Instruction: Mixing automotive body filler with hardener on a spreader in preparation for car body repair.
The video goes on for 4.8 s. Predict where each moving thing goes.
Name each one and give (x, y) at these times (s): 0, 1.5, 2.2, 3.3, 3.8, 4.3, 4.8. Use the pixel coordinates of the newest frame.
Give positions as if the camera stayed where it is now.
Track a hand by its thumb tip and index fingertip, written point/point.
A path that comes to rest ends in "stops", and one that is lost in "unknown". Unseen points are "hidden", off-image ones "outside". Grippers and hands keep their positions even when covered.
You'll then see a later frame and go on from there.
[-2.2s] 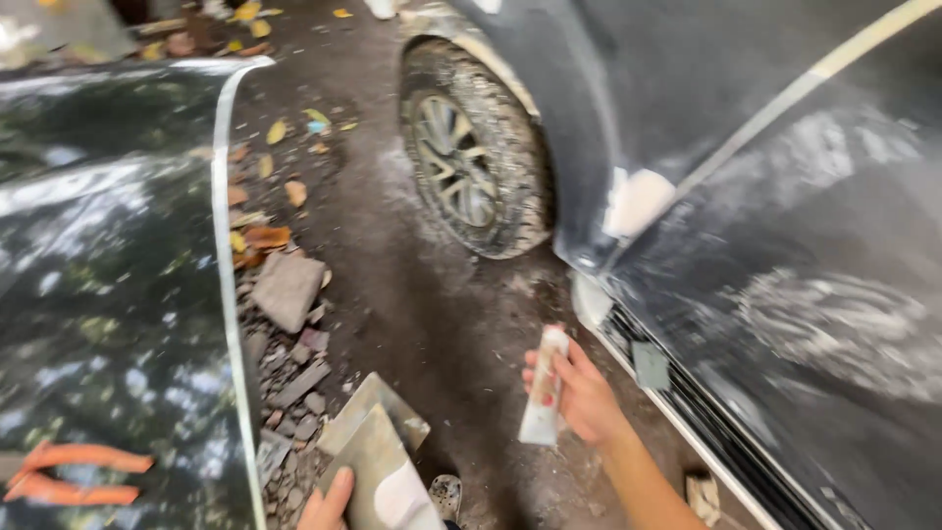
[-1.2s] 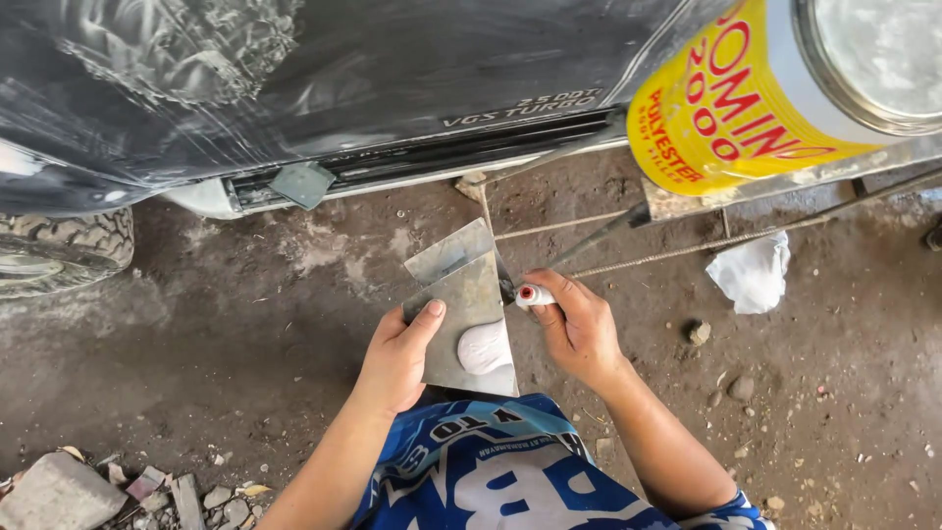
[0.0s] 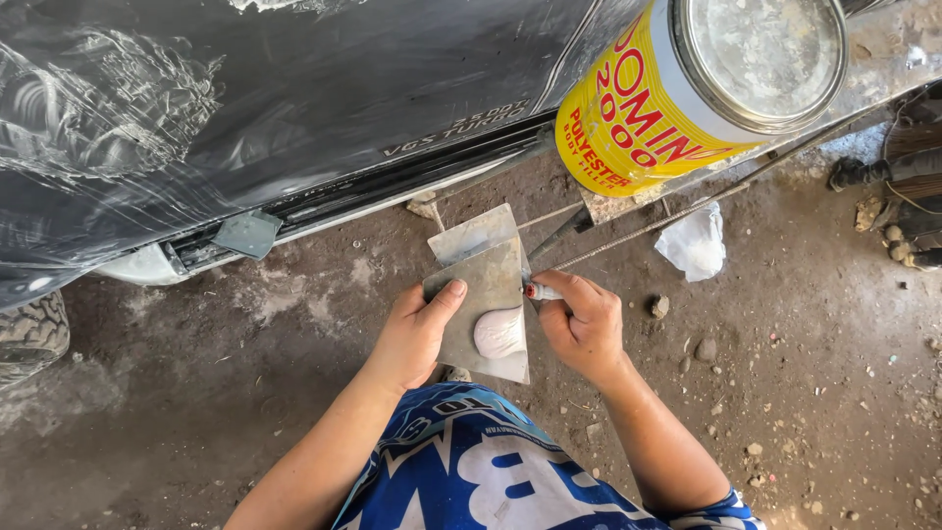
white hardener tube: (545, 291) (572, 285) (793, 45) hidden hidden hidden hidden
large metal spreader with pink filler: (483, 312) (489, 302) (462, 304) (494, 336) (571, 323) (715, 294) (669, 315)
small metal spreader: (474, 236) (468, 240) (446, 236) (506, 267) (686, 360) (739, 307) (750, 328)
left hand: (456, 287)/(469, 290) (457, 276)/(475, 273) (430, 283)/(443, 280) (470, 321)/(482, 306) (550, 312)/(559, 314) (711, 307)/(712, 294) (654, 320)/(646, 304)
right hand: (554, 298)/(538, 276) (539, 293)/(532, 274) outside (553, 279)/(534, 252) (725, 382)/(704, 342) (728, 351)/(727, 324) (759, 363)/(750, 337)

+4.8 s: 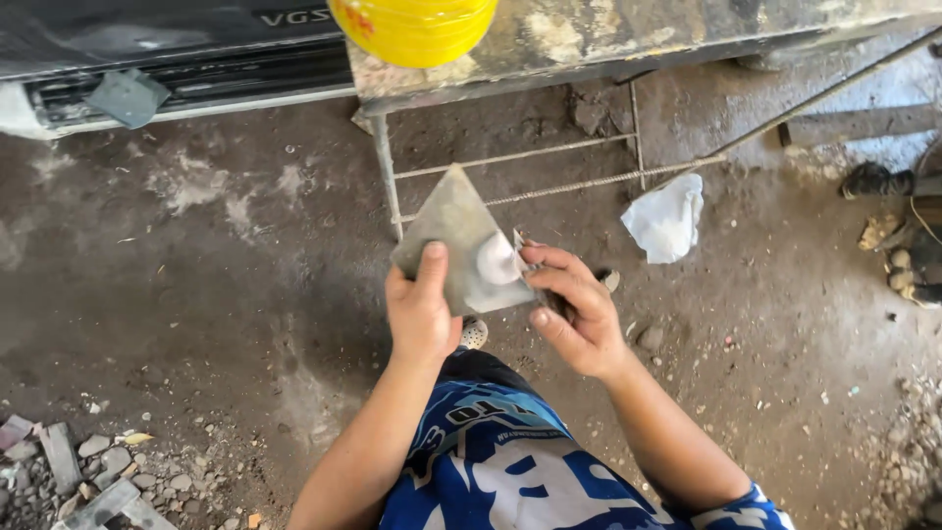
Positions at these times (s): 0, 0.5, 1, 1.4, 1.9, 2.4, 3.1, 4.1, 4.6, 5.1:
large metal spreader with pink filler: (464, 247) (420, 337) (495, 406) (609, 396) (717, 397) (657, 382) (679, 377) (726, 391) (674, 372) (677, 354)
small metal spreader: (536, 275) (494, 371) (604, 436) (685, 449) (746, 426) (750, 435) (769, 430) (792, 435) (787, 444) (769, 442)
left hand: (437, 247)/(442, 229) (411, 368)/(415, 348) (479, 425)/(481, 398) (589, 399)/(591, 382) (709, 418)/(700, 396) (639, 388)/(637, 362) (672, 392)/(660, 371) (718, 414)/(707, 402) (662, 371)/(658, 346) (677, 368)/(657, 367)
right hand: (537, 321)/(530, 285) (496, 430)/(486, 402) (574, 488)/(573, 463) (688, 488)/(681, 456) (719, 481)/(722, 459) (747, 463)/(738, 429) (731, 483)/(744, 453) (755, 477)/(773, 452) (775, 496)/(774, 460) (735, 492)/(751, 466)

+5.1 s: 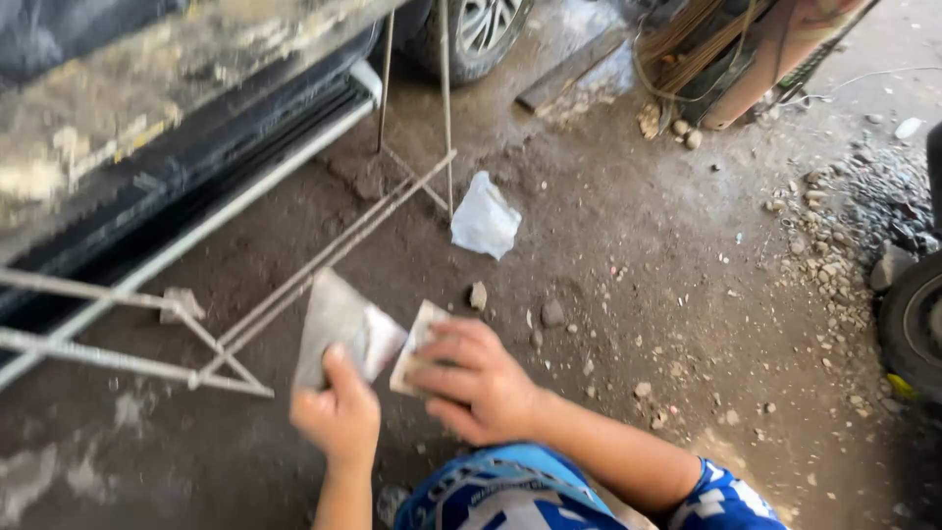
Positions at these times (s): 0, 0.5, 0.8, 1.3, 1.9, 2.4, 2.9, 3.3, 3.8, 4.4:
large metal spreader with pink filler: (346, 330) (358, 329) (361, 338) (359, 335) (346, 347) (353, 328) (356, 330) (359, 328) (349, 352) (352, 343)
small metal spreader: (422, 349) (418, 323) (408, 345) (406, 339) (428, 341) (408, 344) (411, 342) (402, 343) (436, 330) (407, 367)
left hand: (341, 342)/(349, 351) (348, 345)/(354, 338) (349, 351)/(356, 337) (353, 357)/(356, 344) (314, 352)/(319, 338) (346, 343)/(352, 344) (347, 344)/(355, 339) (355, 349)/(363, 344) (324, 358)/(328, 343) (345, 361)/(349, 356)
right hand: (431, 413)/(412, 381) (428, 387)/(409, 351) (429, 396)/(406, 359) (413, 398)/(393, 369) (442, 380)/(423, 353) (422, 391)/(395, 361) (419, 396)/(396, 368) (418, 402)/(394, 371) (441, 372)/(424, 338) (419, 418)/(394, 394)

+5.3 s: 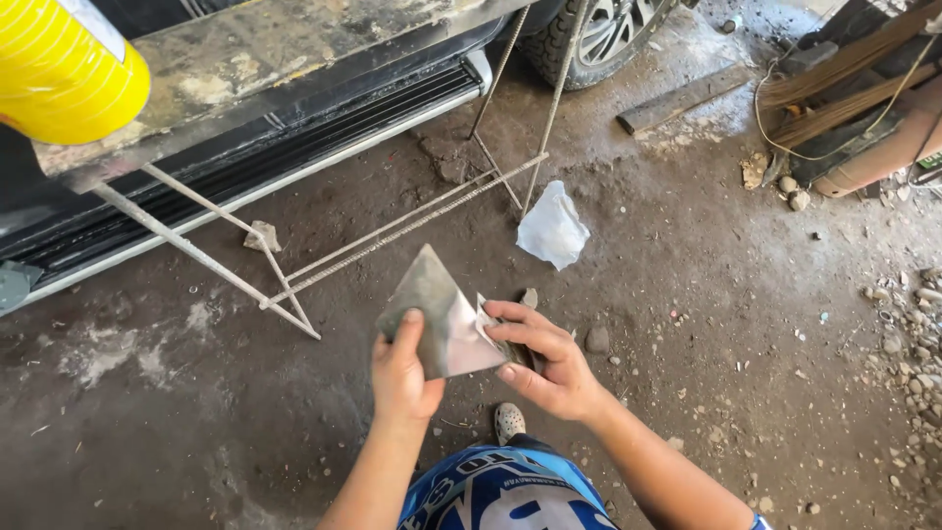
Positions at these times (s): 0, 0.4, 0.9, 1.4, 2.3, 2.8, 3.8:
large metal spreader with pink filler: (439, 317) (444, 311) (423, 324) (421, 300) (419, 318) (431, 314) (374, 341)
small metal spreader: (502, 331) (480, 323) (497, 327) (489, 329) (495, 327) (470, 347) (430, 356)
left hand: (414, 314)/(415, 298) (440, 331)/(440, 318) (396, 323)/(399, 302) (414, 319)/(421, 326) (393, 320)/(397, 308) (422, 337)/(420, 318) (361, 353)/(366, 346)
right hand: (506, 374)/(492, 337) (476, 381)/(464, 347) (506, 377)/(491, 348) (488, 384)/(474, 353) (505, 371)/(488, 338) (479, 404)/(461, 379) (434, 410)/(411, 382)

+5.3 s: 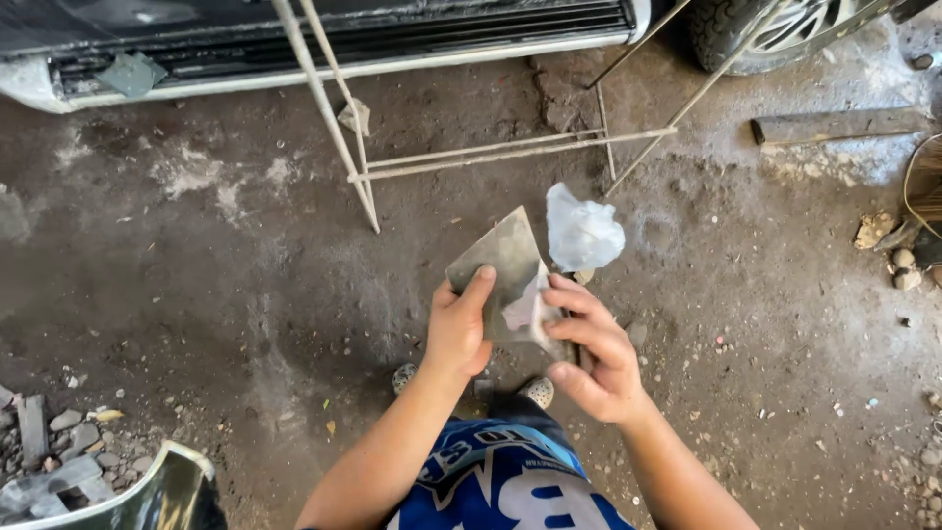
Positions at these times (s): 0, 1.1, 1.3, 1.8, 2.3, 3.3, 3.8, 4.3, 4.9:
large metal spreader with pink filler: (502, 277) (940, 285) outside outside outside outside outside outside outside
small metal spreader: (553, 315) outside outside outside outside outside outside outside outside
left hand: (486, 270)/(494, 261) (930, 289)/(939, 288) outside outside/(934, 150) outside outside outside outside outside
right hand: (552, 363)/(545, 330) outside (940, 298)/outside outside outside outside outside outside outside

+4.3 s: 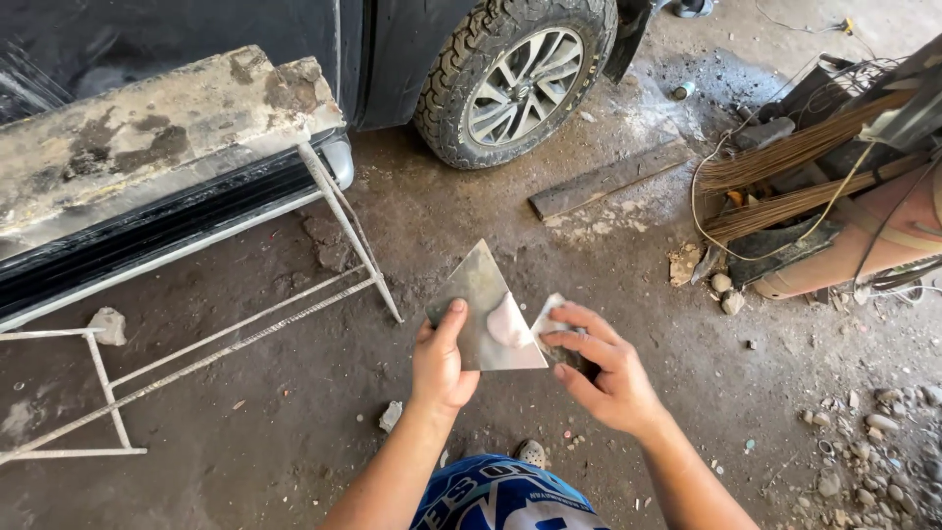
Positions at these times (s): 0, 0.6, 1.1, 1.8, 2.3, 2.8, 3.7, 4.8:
large metal spreader with pink filler: (486, 312) (507, 315) (523, 300) (481, 310) (496, 297) (500, 296) (514, 297) (597, 296)
small metal spreader: (559, 331) (558, 337) (545, 320) (570, 329) (539, 336) (538, 336) (546, 330) (626, 347)
left hand: (457, 304)/(462, 293) (491, 308)/(495, 295) (514, 319)/(522, 304) (455, 304)/(458, 294) (487, 312)/(486, 312) (489, 310)/(491, 311) (503, 314)/(505, 304) (588, 312)/(586, 298)
right hand: (561, 374)/(551, 341) (558, 385)/(550, 347) (533, 379)/(530, 345) (564, 364)/(556, 332) (541, 384)/(527, 345) (539, 391)/(534, 354) (538, 380)/(535, 345) (630, 397)/(617, 363)

